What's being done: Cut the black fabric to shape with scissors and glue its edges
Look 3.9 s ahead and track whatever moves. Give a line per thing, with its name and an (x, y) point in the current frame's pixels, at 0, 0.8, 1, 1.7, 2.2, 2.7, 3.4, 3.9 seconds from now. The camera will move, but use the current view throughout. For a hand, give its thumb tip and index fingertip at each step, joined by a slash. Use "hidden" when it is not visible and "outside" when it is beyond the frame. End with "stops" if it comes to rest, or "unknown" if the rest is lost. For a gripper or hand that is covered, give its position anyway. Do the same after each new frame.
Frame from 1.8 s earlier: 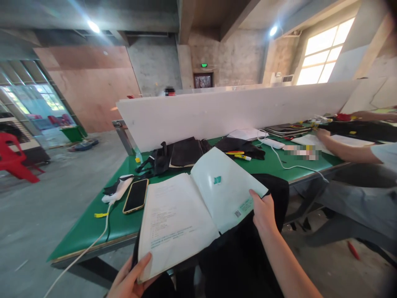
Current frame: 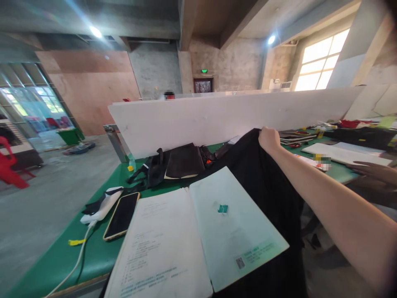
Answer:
large black fabric sheet: (270, 195) (268, 209) (271, 213) (276, 219) (270, 199) (272, 195) (268, 197) (270, 202)
right hand: (261, 132)/(263, 134) (256, 165)/(257, 155) (260, 168)/(260, 160) (248, 183)/(241, 174) (212, 186)/(208, 183) (216, 177)/(212, 173) (206, 174)/(207, 174) (217, 176)/(217, 174)

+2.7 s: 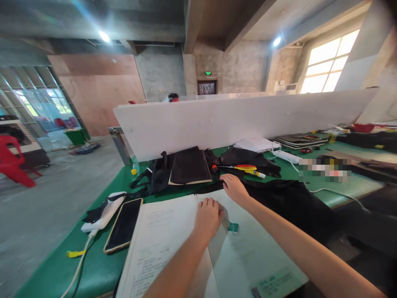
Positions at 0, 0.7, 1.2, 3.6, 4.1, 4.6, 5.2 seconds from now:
large black fabric sheet: (285, 207) (281, 208) (283, 213) (294, 244) (282, 223) stops
scissors with red and yellow handles: (238, 167) (238, 167) (238, 167) (238, 167) (238, 167) (238, 164) (244, 158)
left hand: (222, 210)/(219, 207) (187, 190)/(188, 188) (187, 191)/(188, 191) (225, 206)/(222, 200) (224, 198)/(221, 196) (224, 198)/(225, 189) (225, 198)/(227, 190)
right hand: (224, 185)/(219, 180) (213, 181)/(213, 181) (225, 183)/(224, 182) (321, 272)/(316, 264) (291, 181)/(290, 170) (237, 163)/(238, 162) (248, 159)/(248, 163)

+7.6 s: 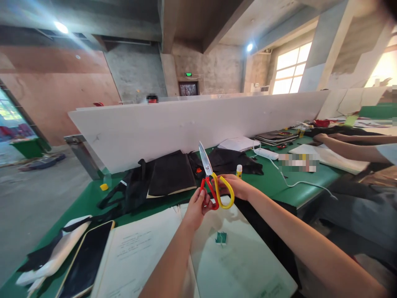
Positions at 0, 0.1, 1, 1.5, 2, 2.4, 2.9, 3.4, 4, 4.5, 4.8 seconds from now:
large black fabric sheet: (265, 230) (265, 230) (265, 230) (276, 226) (273, 227) (269, 225) (265, 199) (270, 215) stops
scissors with red and yellow handles: (211, 178) (211, 180) (245, 167) (280, 168) (281, 191) (275, 191) (252, 145) (261, 178) (265, 164) (251, 162) (244, 165)
left hand: (205, 190)/(207, 194) (207, 191)/(208, 192) (216, 199)/(219, 201) (234, 198)/(231, 198) (231, 192)/(235, 191) (227, 190)/(231, 189) (224, 183)/(226, 180) (221, 188)/(223, 186) (227, 190)/(229, 190) stops
right hand: (219, 180)/(216, 181) (217, 185)/(211, 186) (240, 169)/(239, 177) (288, 174)/(281, 162) (279, 198)/(284, 191) (279, 199)/(278, 191) (261, 146)/(258, 141) (270, 175)/(264, 172) (276, 168)/(269, 158) (260, 162)/(250, 156) (255, 164)/(249, 160)

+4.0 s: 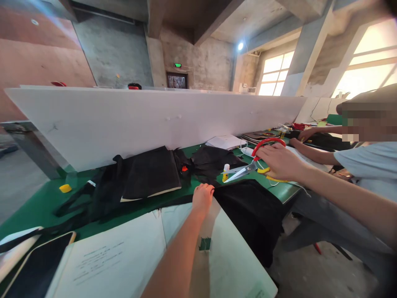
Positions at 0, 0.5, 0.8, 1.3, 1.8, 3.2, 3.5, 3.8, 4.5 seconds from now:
large black fabric sheet: (254, 215) (256, 216) (256, 218) (254, 218) (255, 220) (250, 222) stops
scissors with red and yellow handles: (253, 166) (239, 163) (232, 166) (231, 165) (230, 164) (226, 166) (225, 167) (223, 169) (222, 171)
left hand: (213, 191)/(215, 190) (211, 189)/(215, 188) (212, 188)/(215, 188) (213, 188)/(215, 187) (212, 187)/(215, 187) (221, 197)/(222, 190) (220, 193)/(222, 192) (219, 190)/(221, 190) (219, 188)/(221, 188)
right hand: (263, 169)/(257, 159) (248, 163)/(238, 156) (242, 164)/(237, 160) (238, 160)/(238, 159) (239, 159)/(236, 159) (238, 170)/(231, 160) (237, 171)/(232, 161) (237, 173)/(229, 162) (235, 171)/(224, 164)

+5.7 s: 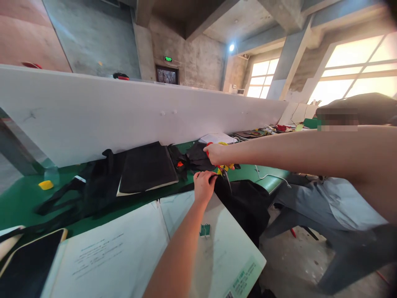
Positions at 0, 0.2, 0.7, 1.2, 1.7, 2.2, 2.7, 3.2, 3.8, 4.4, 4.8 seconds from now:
large black fabric sheet: (248, 208) (248, 209) (248, 208) (250, 210) (251, 213) (249, 214) (252, 208) (251, 210) (251, 217) (250, 212) (250, 209)
scissors with red and yellow handles: (222, 167) (222, 168) (238, 158) (267, 158) (264, 184) (248, 182) (257, 169) (248, 169) (247, 181) (260, 157) (249, 159)
left hand: (216, 176)/(218, 176) (216, 176)/(218, 176) (209, 177)/(210, 177) (220, 189)/(220, 184) (224, 194)/(223, 192) (223, 192)/(224, 191) (227, 187)/(229, 180) (222, 186)/(225, 183) (221, 191)/(225, 189) (224, 190)/(226, 190) (225, 190)/(226, 190)

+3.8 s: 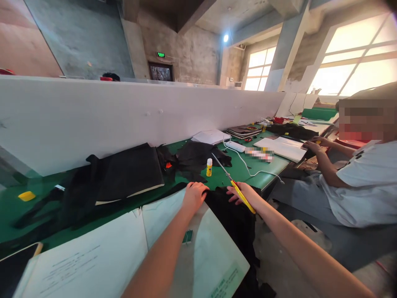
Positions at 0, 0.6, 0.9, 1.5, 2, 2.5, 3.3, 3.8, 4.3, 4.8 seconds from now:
large black fabric sheet: (236, 219) (235, 214) (234, 212) (232, 213) (230, 213) (232, 209) (231, 212) (233, 209) (231, 209) (227, 209)
scissors with red and yellow handles: (232, 181) (244, 156) (233, 158) (214, 158) (238, 179) (241, 172) (232, 171) (232, 157) (205, 165) (204, 171)
right hand: (225, 186)/(229, 188) (239, 164)/(242, 158) (242, 152)/(231, 148) (202, 137)/(207, 143) (238, 187)/(241, 182) (238, 177)/(242, 177) (230, 175)/(232, 173) (236, 153)/(229, 150) (199, 159)/(203, 157) (199, 165)/(200, 163)

